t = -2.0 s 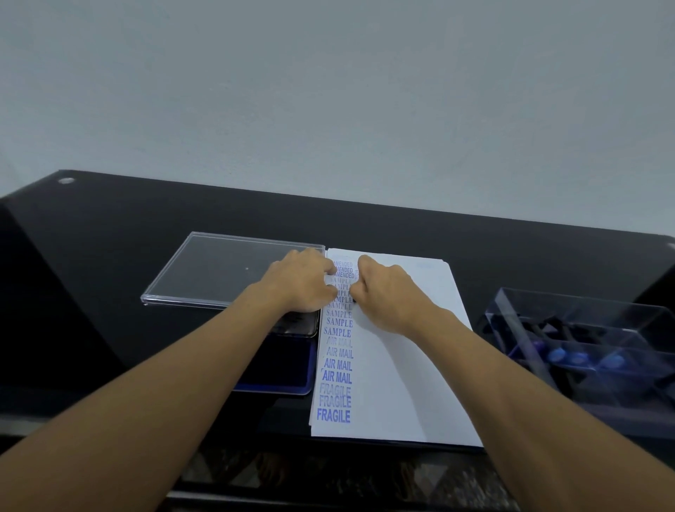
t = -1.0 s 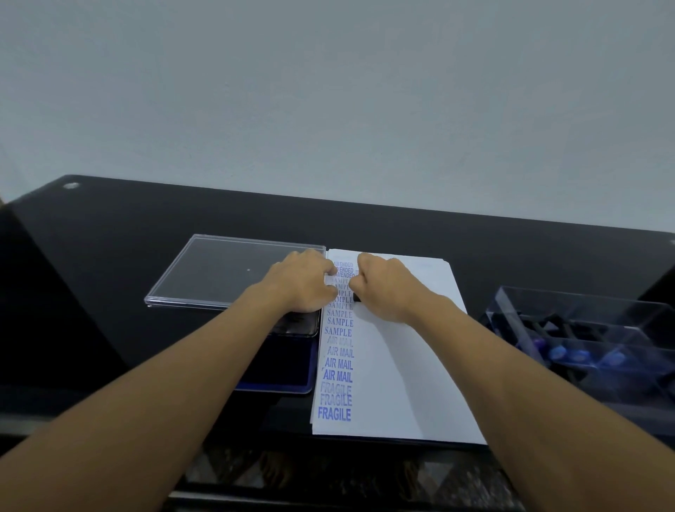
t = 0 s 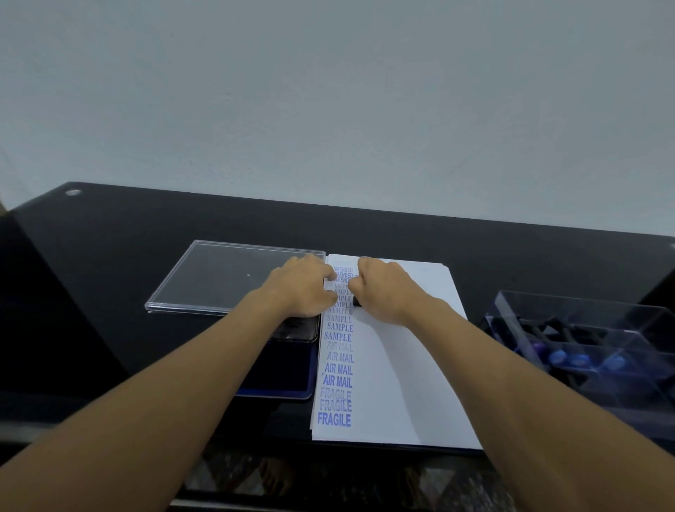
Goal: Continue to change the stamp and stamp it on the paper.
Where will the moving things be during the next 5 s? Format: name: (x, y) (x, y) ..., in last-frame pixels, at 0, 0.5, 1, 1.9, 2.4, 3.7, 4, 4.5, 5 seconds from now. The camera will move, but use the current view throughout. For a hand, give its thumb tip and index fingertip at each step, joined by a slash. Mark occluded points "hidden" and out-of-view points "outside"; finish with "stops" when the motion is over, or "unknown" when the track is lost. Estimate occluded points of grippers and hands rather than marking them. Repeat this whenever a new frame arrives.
black rubber stamp: (356, 301) (355, 303) (355, 303) (368, 288) (435, 292) (430, 376) (478, 369) (631, 296) (627, 324)
left hand: (333, 293)/(334, 273) (334, 292)/(335, 273) (334, 294)/(334, 274) (328, 280)/(329, 256) (310, 271)/(312, 248) (318, 305)/(319, 276) (388, 302)/(386, 273) (537, 304)/(525, 272) (607, 324)/(591, 294)
right hand: (356, 277)/(367, 285) (358, 279)/(368, 288) (358, 280)/(370, 288) (375, 267)/(380, 279) (444, 283)/(439, 290) (450, 360)/(445, 371) (493, 358)/(491, 361) (656, 292)/(639, 294) (641, 323)/(636, 322)

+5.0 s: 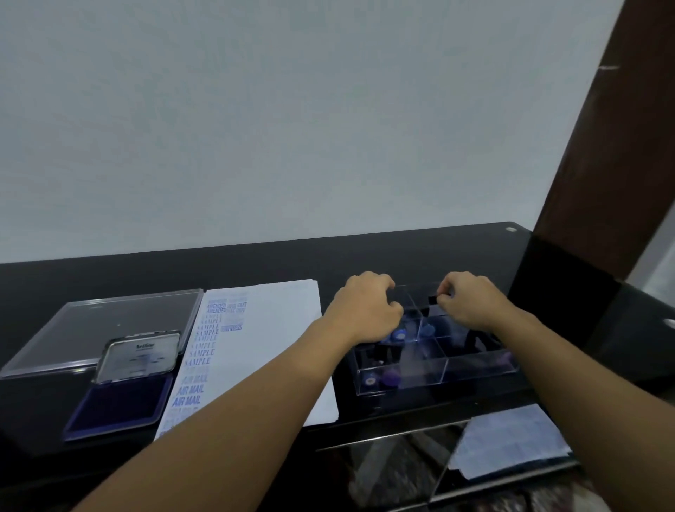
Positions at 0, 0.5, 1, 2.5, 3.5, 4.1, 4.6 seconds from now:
purple-handled rubber stamp: hidden hidden hidden (381, 293) (139, 354) (101, 375) (102, 374)
left hand: (395, 302)/(392, 281) (406, 313)/(402, 304) (429, 314)/(425, 294) (308, 309)/(307, 282) (59, 386)/(66, 359) (59, 396)/(77, 366) (60, 397)/(78, 371)
right hand: (442, 295)/(441, 295) (438, 302)/(441, 304) (482, 291)/(478, 304) (391, 298)/(398, 295) (126, 357)/(146, 349) (88, 383)/(104, 377) (87, 379)/(102, 375)

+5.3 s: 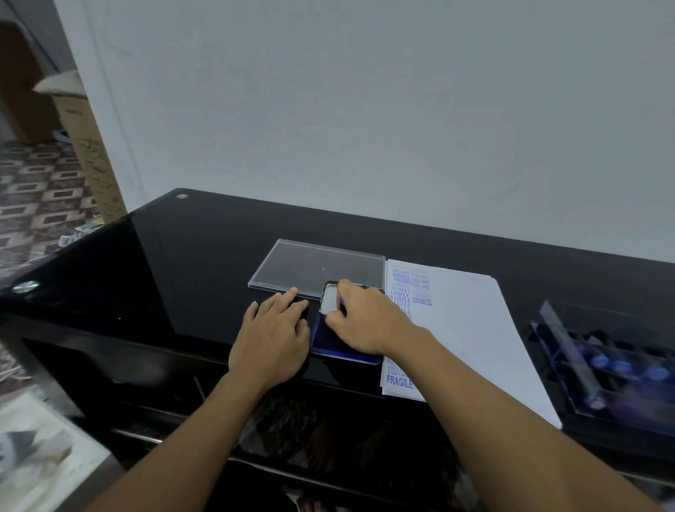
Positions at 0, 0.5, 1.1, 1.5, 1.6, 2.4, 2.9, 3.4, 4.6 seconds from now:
purple-handled rubber stamp: (342, 308) (341, 308) (341, 310) (343, 304) (353, 296) (432, 290) (424, 297) stops
left hand: (301, 316)/(305, 297) (302, 316)/(305, 297) (301, 315)/(306, 296) (313, 297)/(321, 275) (317, 286)/(323, 265) (397, 283)/(397, 276) (397, 289)/(394, 276) (394, 292)/(390, 287) (388, 285)/(389, 282)
right hand: (329, 309)/(338, 308) (330, 309)/(341, 309) (333, 312)/(345, 310) (331, 308)/(344, 307) (344, 298)/(355, 299) (426, 275)/(434, 281) (416, 284)/(429, 289) stops

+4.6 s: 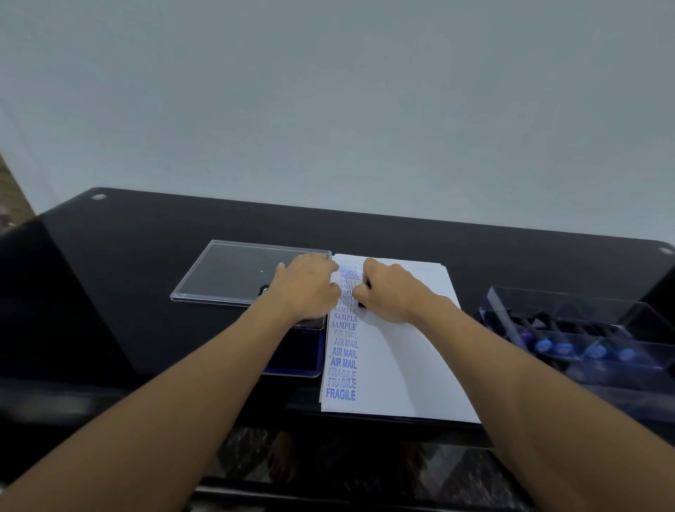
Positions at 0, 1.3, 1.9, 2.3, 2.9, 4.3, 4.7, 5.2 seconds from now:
purple-handled rubber stamp: (364, 293) (319, 283) (324, 293) (365, 281) (397, 264) (272, 322) (265, 326) hidden
left hand: (330, 285)/(332, 281) (245, 300)/(247, 274) (243, 307)/(245, 280) (251, 295)/(251, 268) (271, 279)/(267, 249) (225, 330)/(228, 308) stops
right hand: (361, 286)/(371, 288) (311, 272)/(325, 277) (315, 282)/(328, 287) (359, 262)/(374, 272) (396, 243)/(411, 255) (264, 312)/(278, 313) (262, 318)/(275, 324) (262, 315)/(275, 325)

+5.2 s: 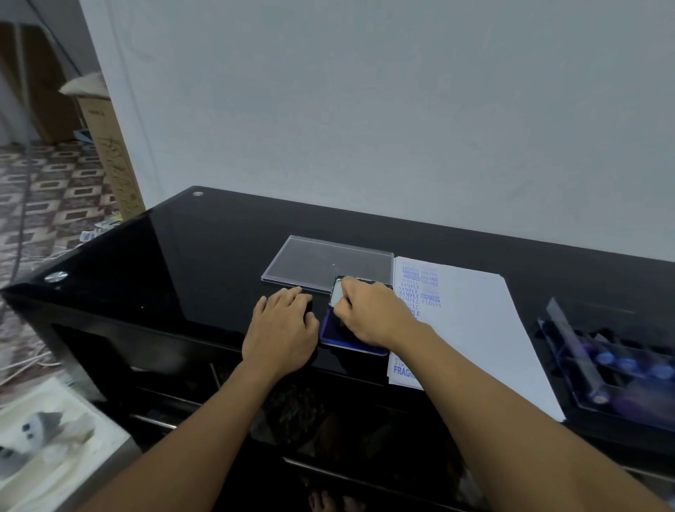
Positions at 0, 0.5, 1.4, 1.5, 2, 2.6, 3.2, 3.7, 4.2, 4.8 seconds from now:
purple-handled rubber stamp: hidden hidden hidden hidden hidden hidden hidden (383, 287) (416, 279) (429, 278)
left hand: (309, 310)/(309, 292) (309, 310)/(308, 292) (308, 311)/(308, 294) (308, 311)/(308, 294) (308, 310)/(309, 299) (313, 306)/(317, 307) (319, 298)/(322, 286) (328, 281)/(329, 263) (365, 269)/(363, 252) (374, 269)/(372, 252)
right hand: (342, 297)/(354, 306) (343, 298)/(352, 305) (343, 302)/(352, 306) (343, 303)/(353, 306) (344, 303)/(353, 306) (344, 301)/(354, 305) (343, 297)/(352, 301) (379, 273)/(391, 285) (410, 258)/(423, 272) (425, 259)/(436, 270)

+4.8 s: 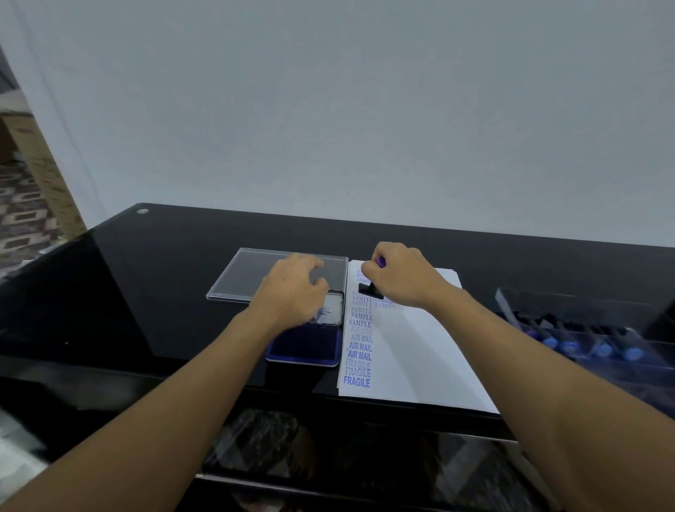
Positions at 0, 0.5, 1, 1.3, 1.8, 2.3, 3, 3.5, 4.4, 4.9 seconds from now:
purple-handled rubber stamp: (374, 282) (387, 294) (382, 299) (379, 301) (378, 302) (378, 302) (395, 268) (398, 261) (392, 265) (371, 276)
left hand: (319, 277)/(319, 259) (346, 281)/(351, 270) (350, 288)/(352, 278) (352, 292)/(354, 280) (350, 295)/(349, 291) (351, 295)/(349, 291) (351, 272)/(354, 257) (352, 269)/(350, 265) (341, 270)/(341, 256) (323, 272)/(322, 253)
right hand: (369, 263)/(381, 273) (380, 277)/(390, 286) (378, 285)/(389, 292) (376, 286)/(387, 295) (378, 286)/(388, 294) (374, 285)/(386, 294) (390, 250)/(402, 260) (392, 244)/(404, 254) (386, 249)/(400, 258) (366, 258)/(379, 268)

